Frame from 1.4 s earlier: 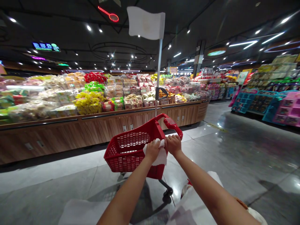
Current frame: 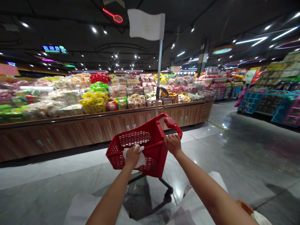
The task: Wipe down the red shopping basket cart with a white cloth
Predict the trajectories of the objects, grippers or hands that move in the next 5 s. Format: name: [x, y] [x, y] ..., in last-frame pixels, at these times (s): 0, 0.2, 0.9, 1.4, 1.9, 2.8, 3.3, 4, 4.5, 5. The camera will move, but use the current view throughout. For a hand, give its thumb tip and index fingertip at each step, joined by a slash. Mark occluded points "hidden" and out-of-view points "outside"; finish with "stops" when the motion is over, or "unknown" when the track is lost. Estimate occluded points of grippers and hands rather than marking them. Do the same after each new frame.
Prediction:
small red shopping cart with flag: [142, 148] [141, 149] [143, 148] [147, 145] [153, 144] [165, 140] [163, 141] [153, 141] [145, 146] [137, 146]
white cloth: [137, 157] [130, 159] [122, 163] [134, 162] [127, 167] [147, 164] [143, 161] [145, 165] [128, 154] [142, 163]
left hand: [138, 151]/[140, 147] [133, 153]/[134, 149] [124, 156]/[127, 152] [140, 157]/[141, 153] [130, 166]/[134, 161] [153, 164]/[155, 160] [147, 161]/[147, 159] [148, 167]/[151, 162] [131, 151]/[135, 149] [143, 160]/[148, 156]
right hand: [165, 138]/[166, 140] [165, 138]/[166, 140] [159, 143]/[161, 143] [145, 156]/[144, 153] [160, 154]/[157, 149] [161, 166]/[162, 168] [164, 166]/[165, 168] [159, 169]/[156, 164] [161, 164]/[162, 166] [152, 164]/[151, 163]

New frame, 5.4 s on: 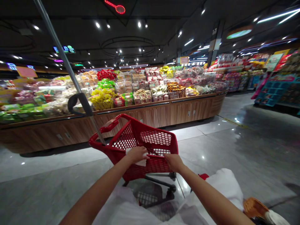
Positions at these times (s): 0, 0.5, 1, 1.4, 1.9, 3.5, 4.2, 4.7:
small red shopping cart with flag: [141, 147] [140, 144] [140, 143] [142, 143] [142, 143] [167, 134] stops
white cloth: [138, 157] [138, 154] [144, 153] [135, 151] [107, 146] [151, 130] [150, 128] [159, 129]
left hand: [148, 153]/[147, 151] [143, 153]/[145, 148] [146, 154]/[144, 148] [132, 148]/[134, 147] [97, 149]/[106, 143] [158, 129]/[157, 125] [148, 120]/[144, 125] [159, 126]/[155, 123]
right hand: [166, 158]/[165, 159] [164, 154]/[163, 156] [163, 153]/[162, 154] [163, 152]/[163, 154] [166, 149]/[165, 151] [162, 137]/[165, 137] [166, 134]/[167, 133] [167, 132]/[168, 134]

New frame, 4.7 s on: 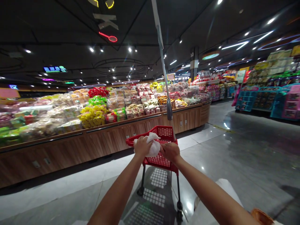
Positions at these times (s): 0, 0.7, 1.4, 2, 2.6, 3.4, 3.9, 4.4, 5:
small red shopping cart with flag: [158, 149] [156, 150] [152, 150] [142, 155] [140, 160] [141, 158] [143, 161] [149, 158] [160, 151]
white cloth: [152, 145] [152, 146] [153, 158] [148, 152] [147, 163] [148, 162] [127, 168] [120, 182] [139, 179]
left hand: [152, 141]/[148, 139] [151, 142]/[148, 143] [151, 150]/[149, 154] [143, 152]/[144, 143] [153, 157]/[155, 155] [150, 160]/[153, 152] [131, 164]/[134, 159] [119, 180]/[125, 172] [139, 176]/[144, 171]
right hand: [161, 147]/[161, 148] [170, 142]/[170, 146] [160, 144]/[157, 142] [153, 151]/[157, 154] [166, 149]/[168, 155] [167, 147]/[169, 153] [170, 148]/[172, 153] [176, 138]/[175, 139] [162, 172]/[163, 179]

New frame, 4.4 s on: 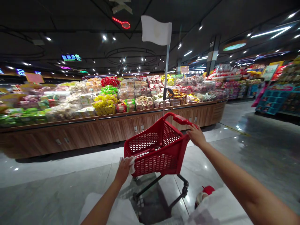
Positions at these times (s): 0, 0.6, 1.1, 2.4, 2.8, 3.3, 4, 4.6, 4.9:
small red shopping cart with flag: [157, 149] [169, 144] [170, 143] [160, 146] [156, 146] [155, 147] [154, 146] [152, 148] [151, 148]
white cloth: [129, 167] [147, 167] [160, 172] [157, 176] [154, 176] [156, 154] [161, 174] [156, 176] [156, 177]
left hand: [128, 165]/[134, 159] [147, 165]/[152, 160] [162, 172]/[163, 168] [156, 175]/[155, 171] [162, 174]/[167, 167] [146, 150]/[142, 145] [165, 182]/[163, 168] [154, 169]/[154, 167] [157, 179]/[154, 170]
right hand: [187, 133]/[185, 134] [169, 163]/[171, 171] [169, 167]/[167, 173] [164, 159]/[159, 152] [169, 162]/[168, 167] [168, 163]/[168, 168] [167, 163]/[168, 168] [165, 163]/[165, 169] [164, 164]/[164, 169]

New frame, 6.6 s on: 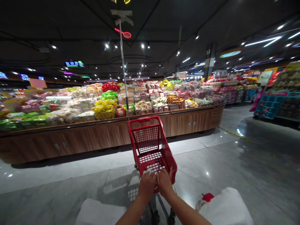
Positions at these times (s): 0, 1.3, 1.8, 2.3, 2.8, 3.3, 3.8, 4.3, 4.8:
small red shopping cart with flag: [151, 153] [155, 157] [152, 154] [147, 154] [147, 153] [143, 155] stops
white cloth: [150, 176] [150, 167] [161, 168] [167, 172] [163, 164] [161, 151] [164, 150] [168, 161] [166, 161]
left hand: [155, 182]/[157, 177] [151, 169]/[151, 160] [158, 168]/[160, 161] [167, 178]/[167, 165] [158, 151]/[158, 157] [150, 144]/[156, 144] [146, 147]/[147, 150] [158, 155]/[153, 148] [163, 166]/[162, 159]
right hand: [159, 173]/[156, 178] [178, 170]/[178, 177] [173, 172]/[172, 172] [171, 173]/[172, 171] [171, 167]/[170, 167] [166, 148]/[166, 144] [167, 135]/[167, 138] [161, 141]/[165, 142] [165, 134]/[167, 136]

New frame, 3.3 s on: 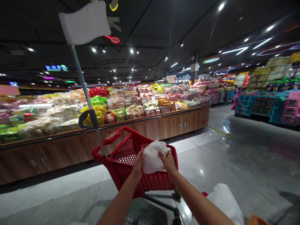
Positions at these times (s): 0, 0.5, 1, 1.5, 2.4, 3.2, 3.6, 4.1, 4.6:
white cloth: [154, 157] [157, 156] [161, 167] [159, 168] [149, 180] [157, 174] [176, 157] [167, 178] [165, 179]
left hand: [143, 151]/[149, 150] [137, 155]/[139, 158] [151, 162]/[146, 154] [156, 174]/[156, 165] unknown
right hand: [158, 153]/[159, 149] [159, 140]/[160, 143] [153, 147]/[157, 147] [157, 139]/[159, 141] [161, 167]/[159, 156] [164, 154]/[164, 153] [179, 157]/[177, 147] [165, 183]/[162, 177] [169, 178]/[165, 176]

